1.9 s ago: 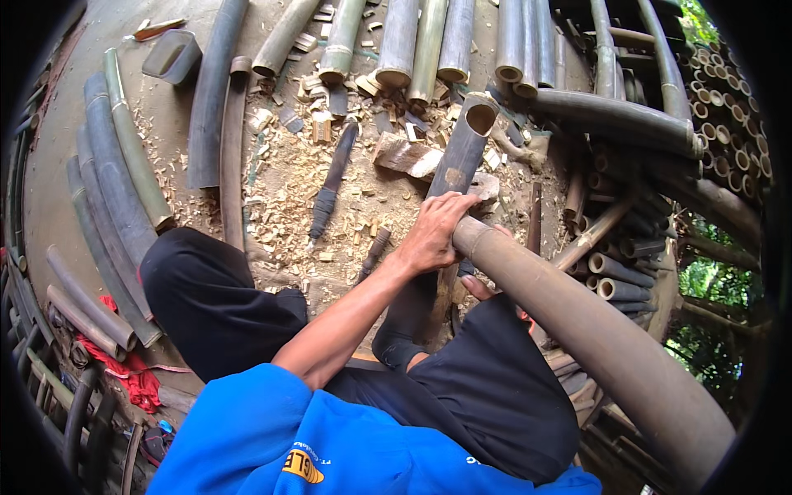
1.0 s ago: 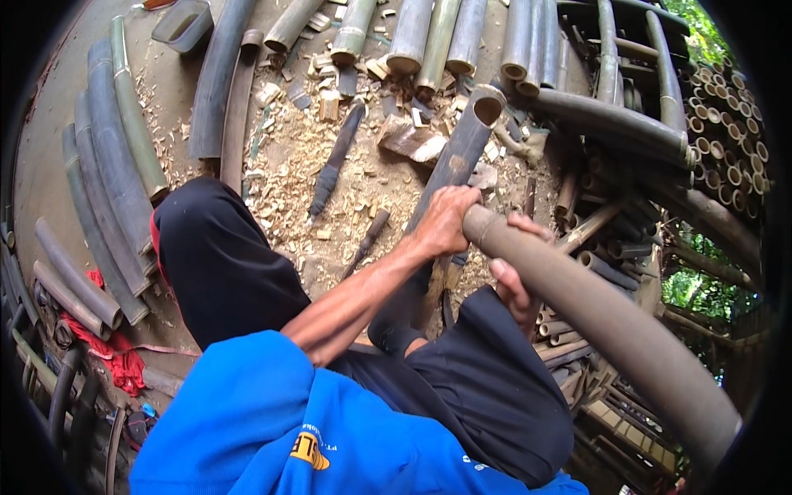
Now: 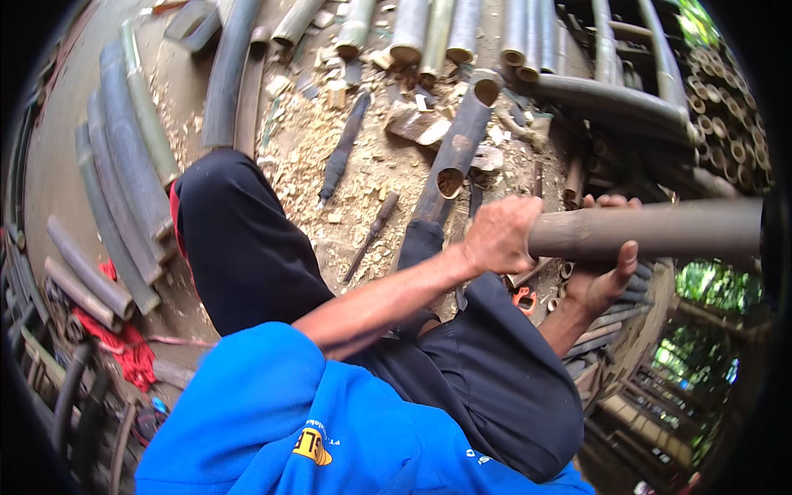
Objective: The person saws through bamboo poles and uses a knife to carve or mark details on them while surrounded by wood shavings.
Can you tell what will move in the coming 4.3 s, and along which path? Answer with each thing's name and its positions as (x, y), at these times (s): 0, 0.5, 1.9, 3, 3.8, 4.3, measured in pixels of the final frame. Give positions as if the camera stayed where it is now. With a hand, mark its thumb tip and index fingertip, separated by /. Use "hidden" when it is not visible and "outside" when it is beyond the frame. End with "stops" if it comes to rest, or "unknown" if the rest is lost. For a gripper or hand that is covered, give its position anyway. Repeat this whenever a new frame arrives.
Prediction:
light brown bamboo pole: (643, 231) (583, 245) (586, 256) stops
dark bamboo tube with a carved hole: (445, 186) (445, 186) (445, 186) (447, 184) (377, 67) (418, 158)
straight knife with wrapped handle: (343, 147) (343, 147) (362, 146) (370, 158) stops
curved sickle knife: (473, 208) (473, 208) (473, 208) (470, 234) (492, 256) (492, 256)
wooden support block: (433, 132) (433, 132) (433, 132) (433, 132) (433, 132) (461, 187)
left hand: (527, 252)/(534, 217) (462, 259)/(469, 217) (347, 148)/(324, 126) (473, 145)/(442, 113) outside (345, 135)/(339, 129)
right hand: (623, 245)/(629, 198) (538, 252)/(553, 250) (459, 309)/(473, 300) (460, 264)/(475, 252) (465, 177)/(492, 142) (444, 203)/(469, 200)

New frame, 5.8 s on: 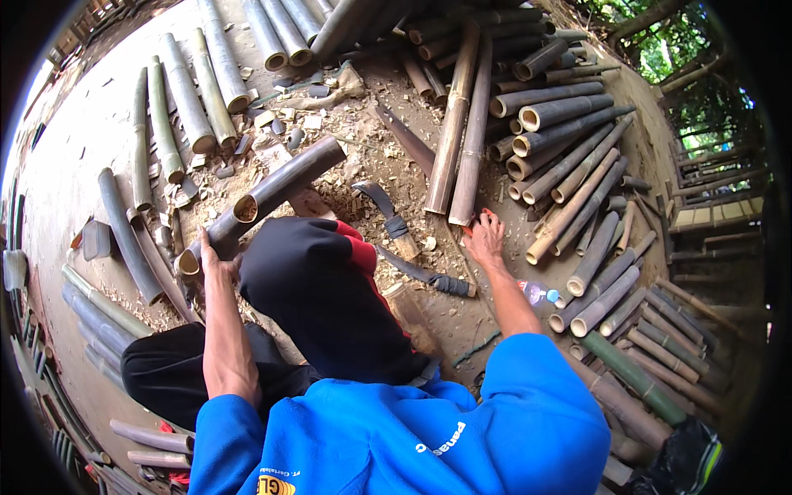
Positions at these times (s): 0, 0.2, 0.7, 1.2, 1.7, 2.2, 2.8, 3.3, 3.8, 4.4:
dark bamboo tube with a carved hole: (260, 200) (260, 201) (260, 203) (248, 216) (242, 218) (245, 216) (245, 216) (240, 207) stops
hand saw with orange handle: (422, 157) (481, 191) (571, 220) (388, 194) (335, 201) (314, 171) (306, 172) (310, 187) (326, 190) (300, 135)
left hand: (198, 226)/(221, 225) (207, 221)/(226, 224) (327, 184)/(296, 153) (311, 186)/(290, 158) (307, 155)/(293, 162) (309, 153)/(298, 159) (305, 183)/(296, 164) (298, 171)/(286, 152) (299, 170)/(284, 151) (293, 165)/(281, 149)
right hand: (471, 239)/(474, 224) (522, 232)/(522, 217) (623, 248)/(620, 253) (449, 255)/(451, 236) (385, 255)/(389, 227) (351, 212)/(355, 188) (347, 218)/(350, 191) (364, 240)/(361, 216) (369, 234)/(370, 211) (332, 178)/(334, 158)

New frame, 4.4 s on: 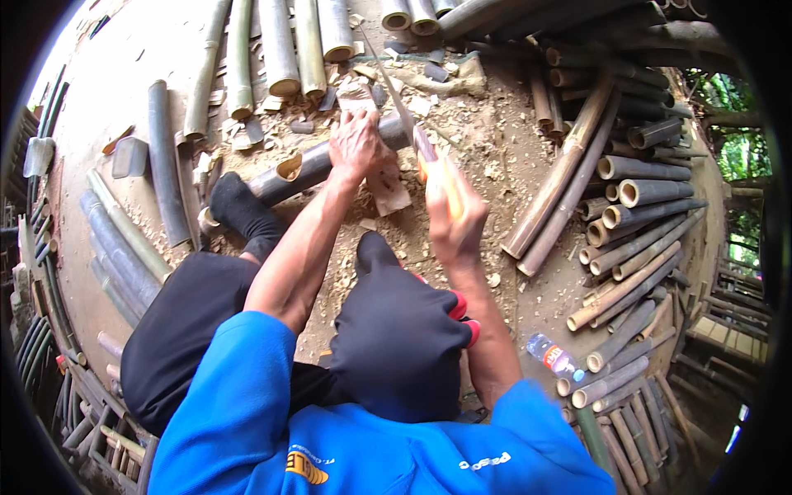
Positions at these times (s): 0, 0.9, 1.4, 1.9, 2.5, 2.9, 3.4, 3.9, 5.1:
hand saw with orange handle: (412, 130) (413, 132) (407, 134) (411, 130) (450, 224) (450, 228) (454, 240) (445, 220) (422, 149)
right hand: (436, 199)/(442, 172) (437, 196)/(436, 174) (434, 199)/(432, 179) (436, 178)/(434, 157) (480, 304)/(481, 273) (483, 291)/(482, 255) (477, 299)/(482, 269) (473, 282)/(474, 251) (444, 201)/(441, 185)

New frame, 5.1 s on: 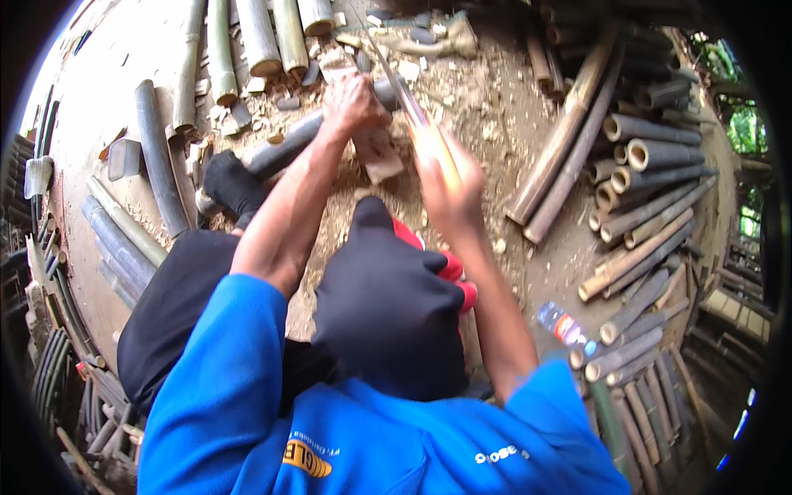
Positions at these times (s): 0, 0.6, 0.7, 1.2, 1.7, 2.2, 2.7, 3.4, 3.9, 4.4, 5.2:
dark bamboo tube with a carved hole: (297, 137) (289, 140) (289, 139) (293, 138) (293, 142) (290, 140) (299, 139) (282, 141) (272, 141) (251, 137) (263, 139)
hand saw with orange handle: (408, 109) (442, 204) (435, 199) (433, 187) (431, 180) (418, 154) (426, 149) (423, 165) (430, 189) (444, 198) (399, 113)
left hand: (381, 110)/(367, 89) (365, 108)/(356, 88) (369, 107)/(360, 85) (369, 111)/(358, 89) (374, 111)/(364, 86) (374, 114)/(365, 88) (379, 114)/(368, 87) (363, 111)/(352, 89) (365, 108)/(348, 84) (349, 98)/(335, 74) (367, 108)/(354, 87)
right hand: (436, 164)/(434, 147) (470, 264)/(468, 237) (469, 259)/(470, 231) (463, 256)/(465, 229) (462, 245)/(462, 219) (451, 220)/(450, 197) (436, 203)/(440, 179) (440, 235)/(449, 202) (449, 259)/(460, 224) (453, 255)/(464, 224) (417, 186)/(429, 163)

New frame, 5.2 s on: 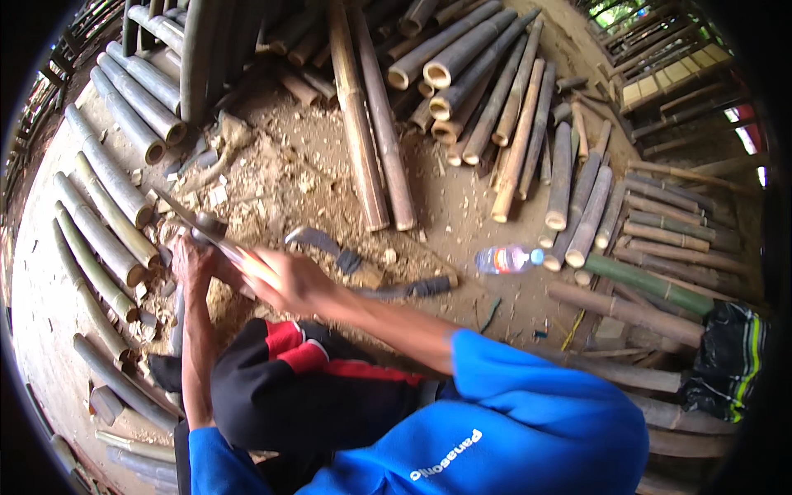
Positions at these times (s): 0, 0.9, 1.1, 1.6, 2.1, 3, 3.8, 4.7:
dark bamboo tube with a carved hole: (178, 319) (184, 302) (181, 306) (189, 303) (190, 308) (193, 307) (185, 312) (183, 312)
hand saw with orange handle: (223, 245) (216, 233) (303, 284) (305, 279) (293, 278) (296, 273) (260, 265) (211, 235)
right hand: (273, 283)/(273, 257) (251, 274)/(260, 263) (341, 322)/(329, 288) (347, 315)/(331, 286) (329, 304)/(315, 275) (355, 308)/(339, 281) (308, 301)/(299, 271) (241, 263)/(246, 248)

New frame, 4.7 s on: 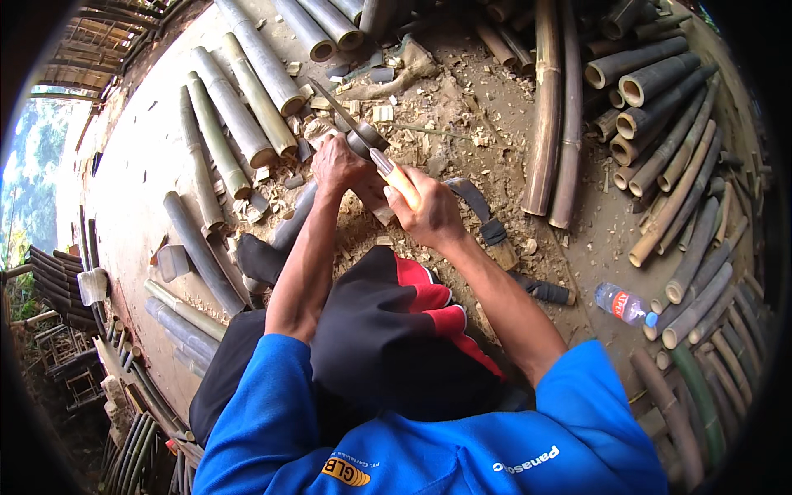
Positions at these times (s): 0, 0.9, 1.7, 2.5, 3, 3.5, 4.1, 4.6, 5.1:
dark bamboo tube with a carved hole: (299, 210) (298, 206) (302, 207) (299, 212) (253, 263) (225, 384) (205, 299) (242, 294) (217, 299)
hand saw with orange handle: (368, 148) (379, 154) (383, 151) (485, 226) (493, 172) (463, 136) (369, 259) stops
left hand: (366, 159)/(346, 148) (367, 157)/(347, 140) (373, 158)/(352, 137) (376, 167)/(355, 146) (273, 295)/(262, 224) (257, 392)/(211, 355) (167, 270)/(151, 241) (292, 306)/(223, 252) (264, 307)/(205, 251)
right hand: (390, 187)/(398, 174) (402, 207)/(408, 191) (405, 209)/(410, 190) (502, 270)/(507, 227) (515, 257)/(528, 218) (515, 268)/(515, 242) (433, 327)/(426, 264) (233, 305)/(245, 257) (214, 334)/(217, 270)

